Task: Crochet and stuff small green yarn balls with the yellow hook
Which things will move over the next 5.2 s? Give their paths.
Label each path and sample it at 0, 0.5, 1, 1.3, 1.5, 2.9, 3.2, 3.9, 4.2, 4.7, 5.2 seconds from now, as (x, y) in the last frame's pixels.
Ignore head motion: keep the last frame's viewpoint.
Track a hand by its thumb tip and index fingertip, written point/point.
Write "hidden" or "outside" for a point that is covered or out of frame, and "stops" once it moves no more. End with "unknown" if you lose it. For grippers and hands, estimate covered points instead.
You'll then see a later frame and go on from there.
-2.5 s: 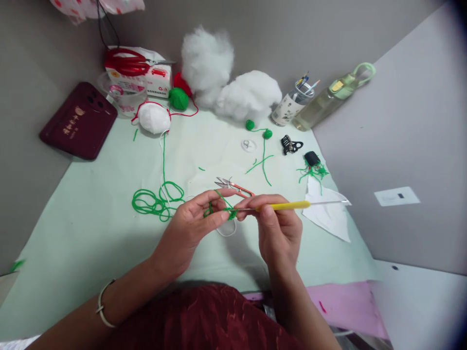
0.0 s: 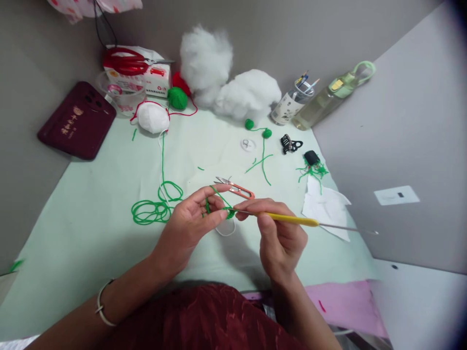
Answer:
yellow-handled crochet hook: (292, 220) (290, 238) (283, 211) (267, 238) (278, 233) (301, 203) (289, 213) (286, 213) (279, 214) (278, 223) (270, 214)
small green crochet piece with its yarn: (230, 213) (230, 213) (227, 209) (228, 214) (227, 210) (288, 219) (260, 229) (240, 212) (232, 209) (234, 217) (232, 216)
right hand: (260, 214)/(246, 210) (251, 222)/(238, 216) (258, 207)/(244, 206) (238, 216)/(228, 210) (247, 216)/(237, 209) (300, 199)/(289, 204) (276, 210)/(263, 214) (262, 206)/(253, 203) (250, 206)/(241, 204) (244, 210)/(239, 208) (242, 208)/(236, 205)

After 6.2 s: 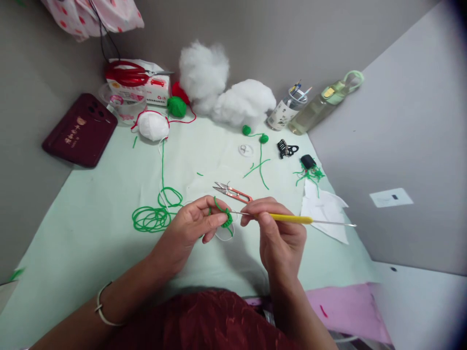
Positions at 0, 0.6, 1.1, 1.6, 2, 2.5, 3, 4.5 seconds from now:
yellow-handled crochet hook: (289, 219) (299, 232) (278, 241) (279, 216) (286, 218) (286, 245) (272, 267) (283, 223)
small green crochet piece with its yarn: (228, 220) (227, 219) (232, 226) (232, 217) (228, 220) (226, 218) (224, 214) (220, 209)
left hand: (229, 214)/(226, 213) (229, 212)/(224, 214) (236, 218)/(234, 192) (231, 216)/(227, 187) (227, 214)/(226, 191) (225, 213)/(225, 190) (224, 212)/(216, 186) (223, 205)/(226, 189)
right hand: (260, 212)/(250, 212) (263, 218)/(251, 218) (242, 226)/(230, 222) (252, 211)/(244, 209) (260, 215)/(245, 216) (248, 228)/(236, 224) (238, 233)/(227, 226) (249, 213)/(240, 209)

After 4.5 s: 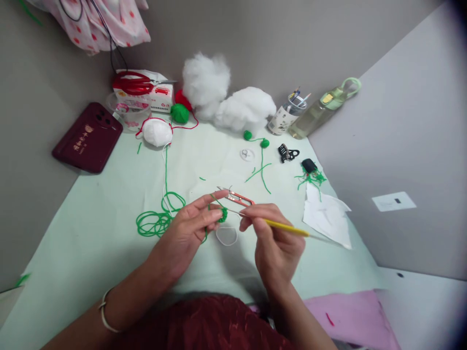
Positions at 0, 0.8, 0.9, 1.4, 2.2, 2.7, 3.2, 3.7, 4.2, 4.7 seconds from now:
yellow-handled crochet hook: (286, 227) (289, 225) (291, 238) (291, 242) (277, 210) (253, 265) (291, 227) (279, 210) (284, 260) (254, 290)
small green crochet piece with its yarn: (223, 214) (228, 223) (228, 222) (225, 218) (229, 230) (226, 224) (221, 214) (230, 222) (227, 221) (225, 217)
left hand: (226, 210)/(229, 194) (228, 217)/(229, 197) (227, 216)/(229, 197) (227, 212)/(232, 196) (233, 228)/(245, 204) (232, 214)/(235, 197) (225, 208)/(230, 196) (230, 217)/(230, 196) (226, 217)/(227, 196) (226, 213)/(223, 190)
right hand: (252, 218)/(243, 214) (258, 220)/(246, 220) (253, 227)/(238, 225) (252, 227)/(239, 220) (267, 208)/(256, 217) (236, 228)/(228, 220) (256, 218)/(246, 214) (259, 211)/(247, 213) (247, 234)/(233, 230) (233, 243)/(219, 236)

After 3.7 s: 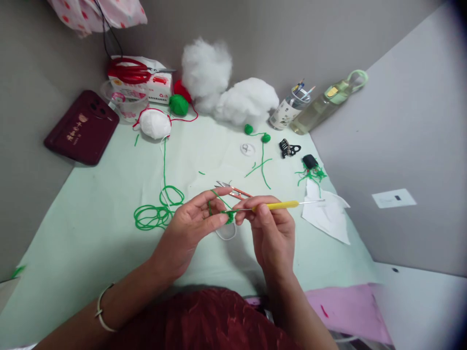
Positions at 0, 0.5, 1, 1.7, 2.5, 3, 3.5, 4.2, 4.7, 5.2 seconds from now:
yellow-handled crochet hook: (280, 205) (285, 255) (254, 284) (269, 259) (248, 261) (273, 210) (274, 208) (248, 199) (247, 205) (243, 206)
small green crochet piece with its yarn: (230, 217) (227, 216) (225, 211) (226, 212) (226, 217) (227, 214) (225, 216) (218, 206) stops
left hand: (230, 212)/(230, 190) (226, 211)/(227, 190) (226, 207)/(223, 184) (229, 211)/(223, 184) (233, 211)/(232, 187) (229, 212)/(231, 191) (229, 211)/(235, 189) (220, 195)/(217, 199) (222, 196)/(218, 200) (218, 193)/(216, 199)
right hand: (260, 206)/(248, 208) (247, 229)/(233, 224) (233, 237)/(219, 230) (237, 226)/(225, 220) (233, 224)/(226, 215) (249, 207)/(240, 205) (255, 204)/(246, 205) (216, 216)/(219, 216) (220, 207)/(221, 217) (227, 201)/(226, 211)

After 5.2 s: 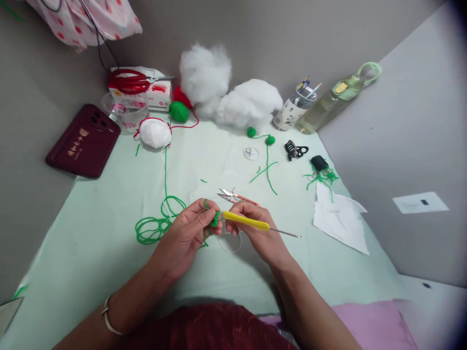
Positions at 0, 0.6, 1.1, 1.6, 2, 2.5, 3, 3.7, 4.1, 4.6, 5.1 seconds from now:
yellow-handled crochet hook: (247, 221) (246, 220) (247, 221) (251, 240) (253, 244) (249, 250) (224, 248) (211, 258) (214, 251) (207, 248) (211, 251)
small green crochet piece with its yarn: (216, 220) (216, 219) (219, 221) (219, 227) (223, 228) (224, 229) (225, 222) (226, 222) (225, 224) (222, 218) (223, 222)
left hand: (219, 208)/(217, 213) (219, 208)/(217, 212) (221, 209)/(219, 212) (224, 215)/(220, 223) (231, 220)/(226, 224) (232, 222)/(225, 231) (227, 212)/(226, 223) (231, 228)/(225, 226) (229, 221)/(229, 222) (225, 216)/(220, 216) (226, 217)/(219, 217)
right hand: (229, 216)/(229, 225) (222, 227)/(221, 225) (225, 228)/(224, 239) (241, 215)/(245, 229) (244, 207)/(253, 223) (239, 219)/(251, 230) (243, 207)/(249, 221) (243, 207)/(247, 222) (236, 224)/(224, 223) (225, 226)/(217, 225) (225, 214)/(225, 219)

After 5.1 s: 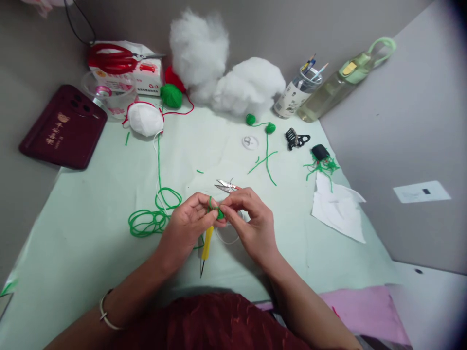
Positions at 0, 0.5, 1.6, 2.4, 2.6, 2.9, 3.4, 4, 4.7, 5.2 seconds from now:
yellow-handled crochet hook: (207, 244) (215, 245) (222, 244) (220, 244) (222, 247) (207, 250) (204, 248) (204, 252) (215, 265) (345, 339)
small green crochet piece with its yarn: (220, 214) (222, 215) (219, 209) (210, 212) (213, 212) (211, 205) (210, 202) (212, 206) (215, 211) outside
orange thread snips: (236, 189) (236, 189) (236, 189) (236, 189) (236, 189) (237, 191) (239, 197) (247, 190) (245, 180) (245, 180)
left hand: (223, 209)/(216, 209) (227, 210)/(218, 209) (220, 205)/(212, 211) (216, 204)/(209, 200) (217, 207)/(210, 204) (215, 204)/(211, 198) (213, 202)/(205, 193) (216, 204)/(209, 196) (218, 210)/(215, 205) outside/(264, 321)
right hand: (222, 206)/(222, 211) (219, 206)/(226, 209) (231, 201)/(227, 210) (233, 202)/(229, 211) (242, 197)/(237, 206) (242, 195)/(238, 188) (238, 197)/(235, 201) (242, 191)/(241, 193) (217, 238)/(207, 239) outside/(276, 324)

